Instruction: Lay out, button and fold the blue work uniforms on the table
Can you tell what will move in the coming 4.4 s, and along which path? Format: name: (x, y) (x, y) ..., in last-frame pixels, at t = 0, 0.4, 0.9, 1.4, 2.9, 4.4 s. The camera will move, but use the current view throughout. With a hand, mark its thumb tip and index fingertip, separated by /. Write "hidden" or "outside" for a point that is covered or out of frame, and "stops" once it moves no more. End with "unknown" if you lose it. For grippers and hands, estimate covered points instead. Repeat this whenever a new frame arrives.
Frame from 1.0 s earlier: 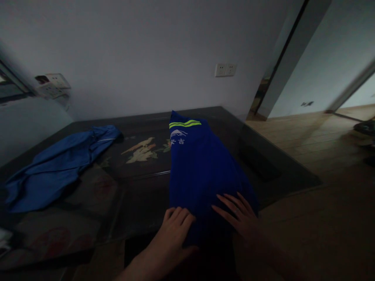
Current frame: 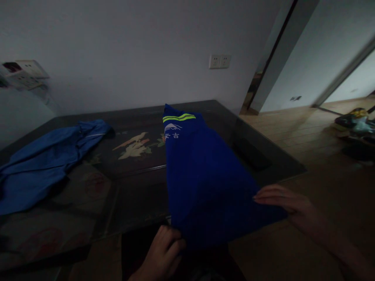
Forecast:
royal blue work uniform with reflective stripe: (197, 162) (197, 162) (198, 161) (197, 162) (182, 181) (179, 181)
left hand: (174, 246)/(184, 246) (174, 236)/(174, 229) (182, 232)/(186, 226) (167, 234)/(167, 240) unknown
right hand: (271, 201)/(255, 204) (266, 199)/(256, 199) (247, 201)/(245, 206) (259, 190)/(263, 203) (189, 168)/(184, 158) (176, 141)/(178, 134)

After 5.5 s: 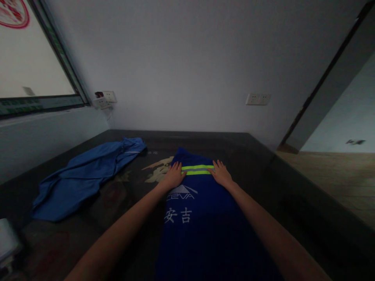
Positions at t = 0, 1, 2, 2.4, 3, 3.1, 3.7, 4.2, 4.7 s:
royal blue work uniform with reflective stripe: (210, 238) (198, 201) (199, 208) (199, 204) (198, 207) (198, 208) (198, 210) (200, 208) (198, 205)
left hand: (186, 171)/(182, 163) (179, 148)/(180, 153) (179, 152)/(178, 152) (183, 148)/(182, 151) (182, 150)/(182, 146) (183, 153)/(185, 149) (187, 160)/(185, 153) (176, 151)/(176, 149) (178, 147)/(177, 151)
right hand: (208, 166)/(213, 161) (187, 152)/(185, 153) (184, 153)/(187, 155) (185, 154)/(184, 154) (187, 157)/(188, 155) (187, 157)/(188, 154) (188, 158)/(188, 156) (187, 155)/(189, 158) (188, 152)/(188, 152)

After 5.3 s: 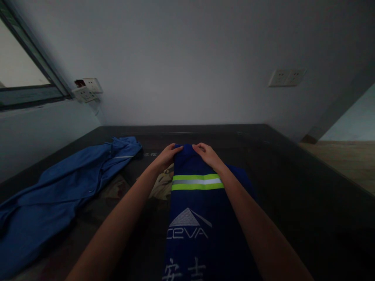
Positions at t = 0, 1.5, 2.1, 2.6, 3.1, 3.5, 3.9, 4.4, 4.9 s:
royal blue work uniform with reflective stripe: (212, 238) (214, 239) (213, 239) (214, 238) (218, 235) (225, 253) (225, 280) (213, 231) (205, 197)
left hand: (184, 147)/(181, 149) (188, 150)/(188, 150) (185, 154)/(186, 152) (181, 147)/(181, 140) (197, 172)/(193, 159) (195, 174)/(195, 162) (178, 205)/(175, 187) (178, 186)/(182, 175) (177, 163)/(179, 155)
right hand: (192, 146)/(193, 151) (193, 159)/(194, 159) (194, 156)/(194, 154) (195, 153)/(195, 156) (200, 153)/(201, 150) (248, 187)/(249, 175) (257, 217)/(258, 213) (243, 192)/(240, 183) (229, 169)/(227, 163)

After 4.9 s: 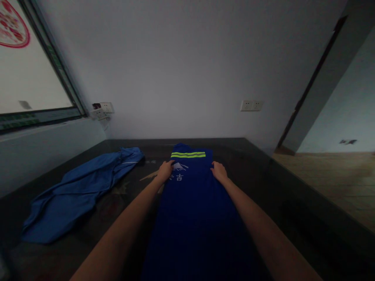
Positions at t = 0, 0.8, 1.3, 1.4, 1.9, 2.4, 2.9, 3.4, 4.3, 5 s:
royal blue work uniform with reflective stripe: (195, 194) (192, 184) (195, 184) (195, 185) (197, 190) (197, 190) (197, 190) (199, 194) (199, 196) (199, 198)
left hand: (173, 166)/(174, 160) (174, 160)/(175, 156) (181, 177)/(183, 171) (183, 191)/(187, 183) (177, 227)/(188, 212) (175, 273)/(191, 249) outside outside outside outside
right hand: (211, 169)/(211, 165) (210, 162)/(209, 159) (217, 164)/(218, 158) (212, 170)/(211, 163) (213, 213)/(205, 199) unknown

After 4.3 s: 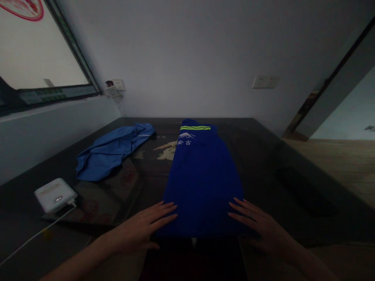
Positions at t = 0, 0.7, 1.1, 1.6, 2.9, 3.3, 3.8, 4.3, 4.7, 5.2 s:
royal blue work uniform with reflective stripe: (203, 162) (204, 164) (203, 168) (203, 170) (202, 171) (203, 172) stops
left hand: (157, 241)/(178, 216) (160, 224)/(178, 220) (156, 230)/(172, 225) (169, 203)/(172, 194) (171, 213)/(169, 212) (166, 220)/(165, 222) (165, 219)/(164, 221) (158, 225)/(164, 220) (158, 218)/(162, 214) (151, 223)/(155, 222)
right hand: (243, 238)/(229, 214) (246, 239)/(230, 217) (254, 246)/(239, 226) (245, 210)/(243, 202) (248, 217)/(239, 207) (260, 224)/(247, 213) (272, 235)/(259, 233) (279, 241)/(271, 242) (273, 231)/(268, 214) (271, 228)/(270, 228)

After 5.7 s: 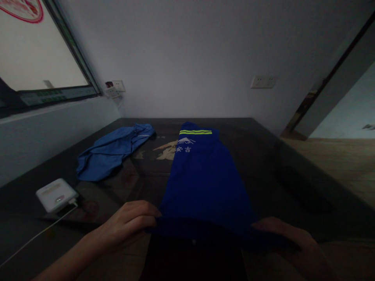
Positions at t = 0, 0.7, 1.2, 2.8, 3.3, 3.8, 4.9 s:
royal blue work uniform with reflective stripe: (204, 170) (204, 171) (205, 171) hidden (233, 204) (210, 169) (206, 175)
left hand: (149, 230)/(158, 228) (159, 247)/(175, 237) (156, 236)/(168, 229) unknown

